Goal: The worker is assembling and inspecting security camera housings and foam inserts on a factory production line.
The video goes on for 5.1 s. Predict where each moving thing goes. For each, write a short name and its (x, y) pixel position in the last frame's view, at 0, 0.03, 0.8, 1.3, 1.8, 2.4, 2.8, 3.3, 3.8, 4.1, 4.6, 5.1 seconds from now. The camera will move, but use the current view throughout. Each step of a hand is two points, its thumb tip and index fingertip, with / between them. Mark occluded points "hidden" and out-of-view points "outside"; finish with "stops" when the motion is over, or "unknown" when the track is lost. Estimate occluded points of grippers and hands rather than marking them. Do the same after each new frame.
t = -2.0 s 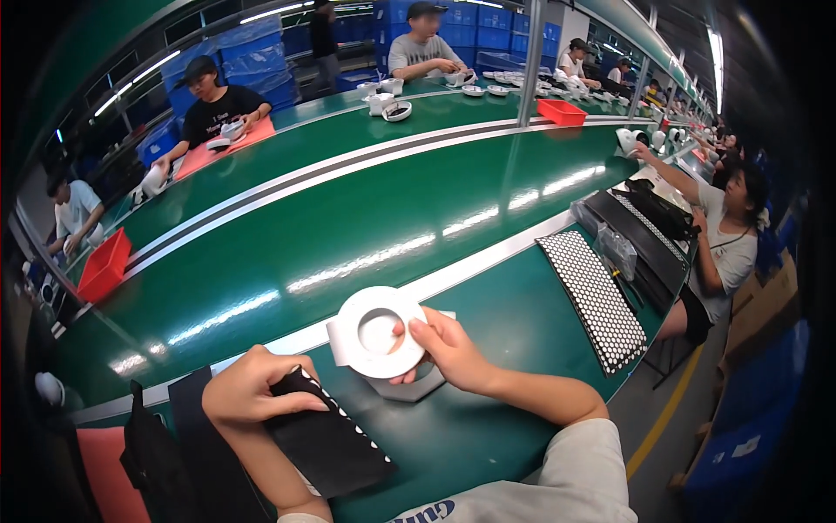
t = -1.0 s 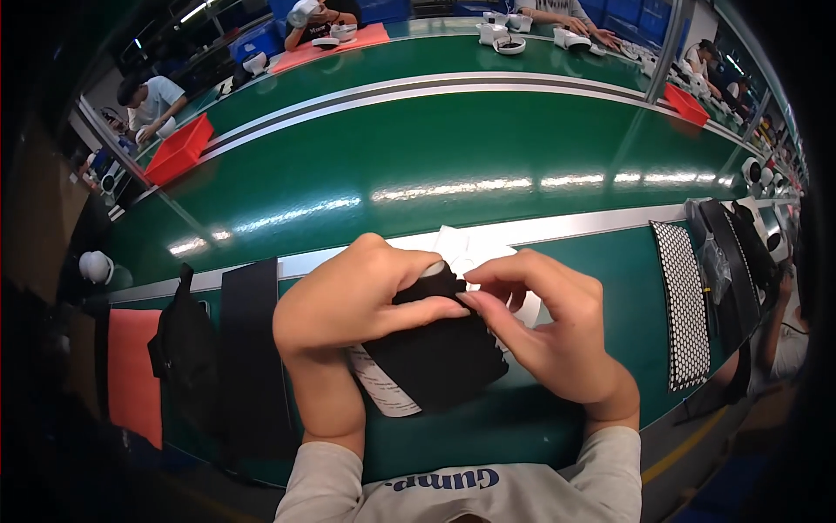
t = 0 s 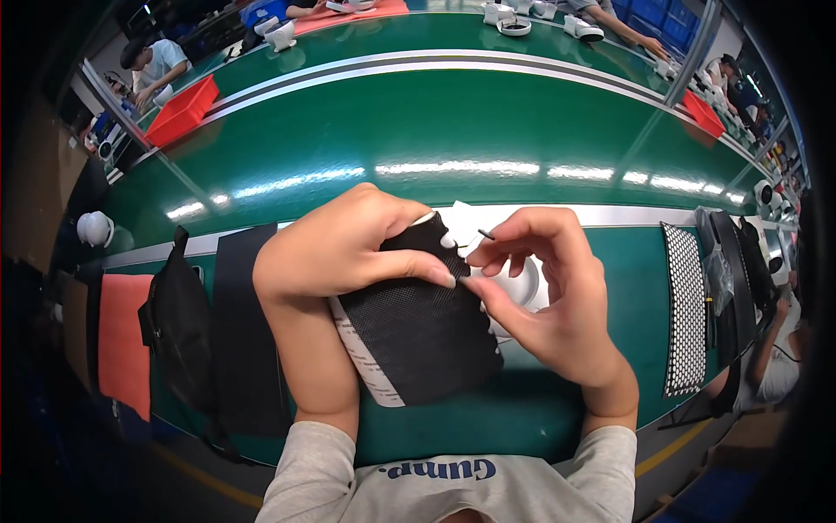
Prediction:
black sheet of adhesive pads: (418, 320) (420, 321) (380, 352) (409, 320) (421, 320) (434, 319) (437, 317) (436, 317) (442, 304) (441, 312) (441, 301) (430, 286)
small black round pad: hidden hidden (508, 248) (492, 246) (489, 246) stops
left hand: (449, 285)/(422, 257) (449, 283)/(422, 256) (362, 330)/(363, 304) (410, 285)/(404, 272) (435, 289)/(470, 243) (440, 288)/(473, 250) (454, 281)/(479, 247) (458, 282)/(477, 246) (445, 268)/(425, 245) (433, 305)/(434, 268) (427, 268)/(418, 247) (432, 255)/(428, 233)
right hand: (476, 290)/(500, 233) (478, 288)/(502, 233) (530, 244)/(539, 194) (512, 237)/(510, 201) (494, 269)/(482, 231) (555, 238)/(552, 232) (543, 242)/(542, 241) (551, 282)/(539, 255) (482, 336)/(503, 281) (487, 303)/(492, 285) (504, 278)/(511, 256) (493, 258)/(498, 241)

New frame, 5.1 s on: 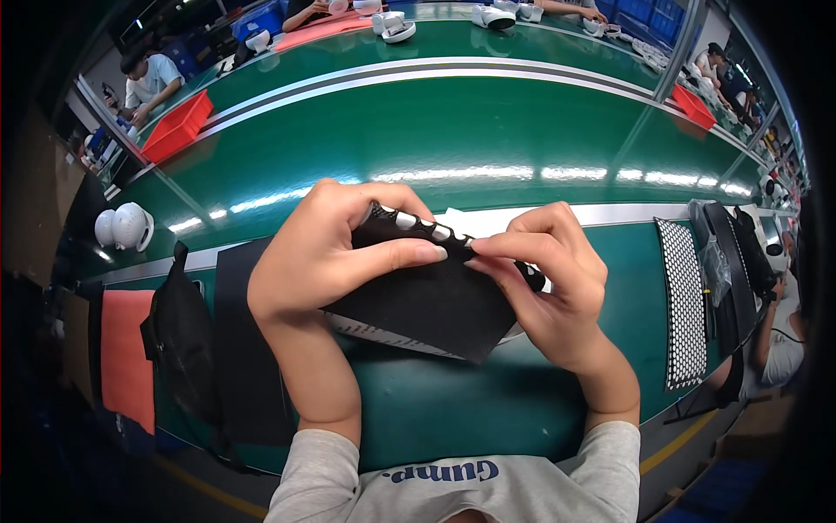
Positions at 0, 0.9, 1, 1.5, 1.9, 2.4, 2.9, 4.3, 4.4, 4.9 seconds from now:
white security camera with round base: (474, 287) (474, 287) (474, 287) (474, 287) (474, 287) (474, 287) (474, 287) (474, 287) (474, 287) (531, 304)
black sheet of adhesive pads: (425, 290) (384, 342) (370, 357) (372, 361) (377, 359) (366, 364) (359, 365) (365, 360) (340, 368) (361, 359)
small black round pad: hidden hidden hidden (486, 327) (487, 326) (484, 324) (454, 328) stops
small black round pad: hidden (515, 316) (509, 288) (482, 290) (484, 286) (506, 282) (525, 317) (503, 319) stops
left hand: (425, 261)/(421, 240) (358, 312)/(370, 287) (329, 333)/(352, 313) (332, 341)/(356, 324) (338, 344)/(365, 322) (331, 345)/(357, 326) (320, 347)/(346, 328) (322, 344)/(345, 321) (298, 338)/(320, 319) (311, 323)/(327, 295)
right hand: (485, 261)/(488, 244) (521, 343)/(532, 310) (510, 332)/(516, 289) (500, 320)/(490, 290) (497, 321)/(491, 287) (495, 321)/(509, 285) (534, 312)/(532, 312) (501, 188)/(491, 191) (447, 242)/(463, 219) (504, 306)/(500, 251)

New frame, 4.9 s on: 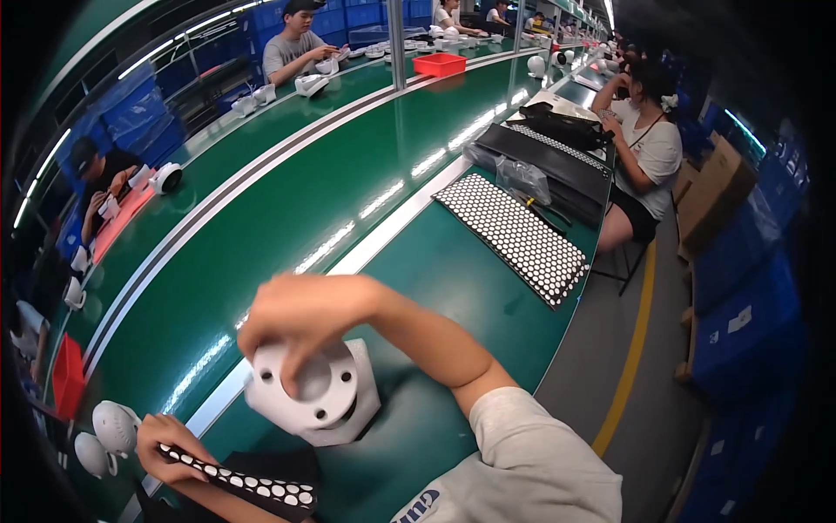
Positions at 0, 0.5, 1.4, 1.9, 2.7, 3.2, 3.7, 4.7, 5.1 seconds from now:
white security camera with round base: (307, 382) (277, 208) (294, 214) (337, 183) stops
black sheet of adhesive pads: (255, 481) (258, 463) (242, 454) (247, 443) (330, 398) (324, 399) (239, 481) (311, 429) (307, 428)
left hand: (207, 475)/(204, 453) (218, 457)/(216, 439) (226, 433)/(223, 408) (235, 427)/(233, 406) (325, 358)/(311, 353) (316, 357)/(309, 358) (178, 463)/(171, 438) (303, 378)/(296, 370) (302, 378)/(298, 371)
right hand: (299, 392)/(270, 359) (280, 226)/(291, 211) (318, 248)/(312, 236) (359, 222)/(368, 196) (382, 200)/(388, 192) (376, 201)/(377, 204) (371, 197)/(373, 199) (294, 293)/(299, 291) (294, 291)/(298, 290)

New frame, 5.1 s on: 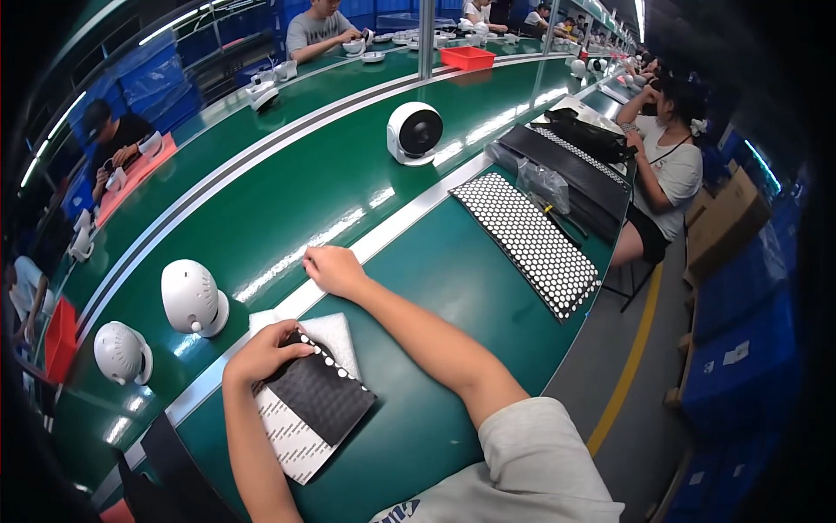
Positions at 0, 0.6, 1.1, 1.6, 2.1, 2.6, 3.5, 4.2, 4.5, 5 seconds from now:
left hand: (311, 351)/(306, 343) (314, 350)/(311, 343) (323, 348)/(318, 335) (327, 346)/(321, 328) (314, 350)/(308, 342) stops
right hand: (308, 263)/(312, 262) (303, 256)/(316, 269) (305, 258)/(327, 271) (311, 260)/(331, 270) (301, 270)/(316, 278) stops

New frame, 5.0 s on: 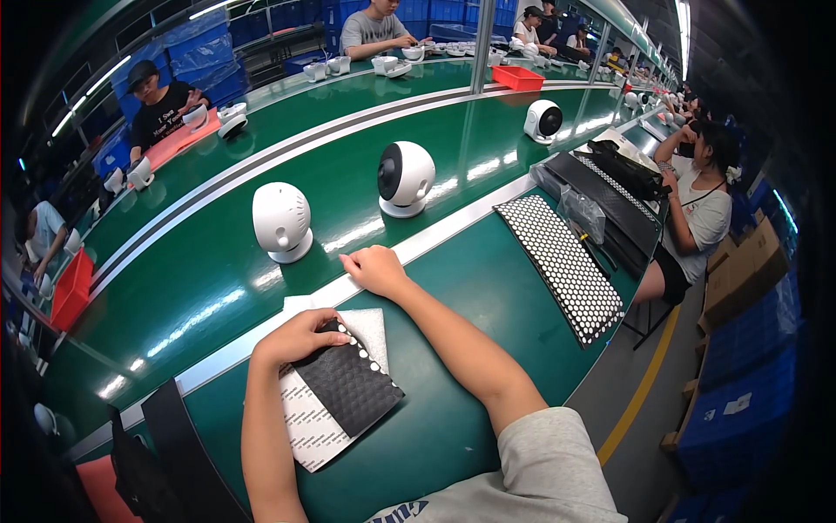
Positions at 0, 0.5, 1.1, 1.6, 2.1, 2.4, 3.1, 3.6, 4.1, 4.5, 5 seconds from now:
black sheet of adhesive pads: (340, 392) (340, 392) (339, 393) (339, 395) (339, 394) (340, 394) (361, 368) (357, 365) (340, 389) (308, 375) (301, 373)
left hand: (347, 340)/(343, 333) (348, 339)/(343, 332) (348, 339)/(342, 334) (348, 340)/(343, 333) (347, 340)/(343, 333) (348, 339)/(344, 333) (375, 328)/(367, 311) (373, 326)/(364, 309) (354, 330)/(349, 318) (315, 321)/(313, 316) (295, 311)/(297, 297)
right hand: (344, 259)/(357, 270) (344, 259)/(357, 270) (344, 257)/(357, 270) (344, 257)/(356, 270) (343, 258)/(355, 271) (345, 257)/(357, 270) (368, 239)/(388, 254) (367, 229)/(385, 250) (366, 243)/(374, 245) (355, 232)/(366, 246) (344, 225)/(337, 251)

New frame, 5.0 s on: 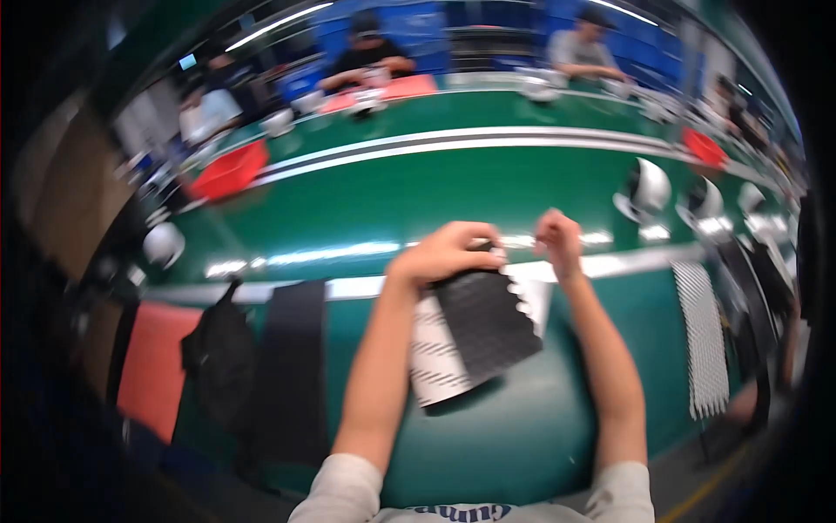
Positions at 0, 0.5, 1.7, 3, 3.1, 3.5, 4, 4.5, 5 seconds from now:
black sheet of adhesive pads: (473, 327) (443, 272) (403, 403) (394, 422) (396, 421) (395, 423) (394, 421) (389, 422) (396, 419)
left hand: (500, 267)/(502, 257) (411, 197)/(408, 196) (367, 447)/(336, 429) (356, 441)/(342, 427) stops
right hand: (558, 215)/(541, 236) (519, 271)/(469, 262) (427, 425)/(426, 387) (426, 437)/(418, 404) stops

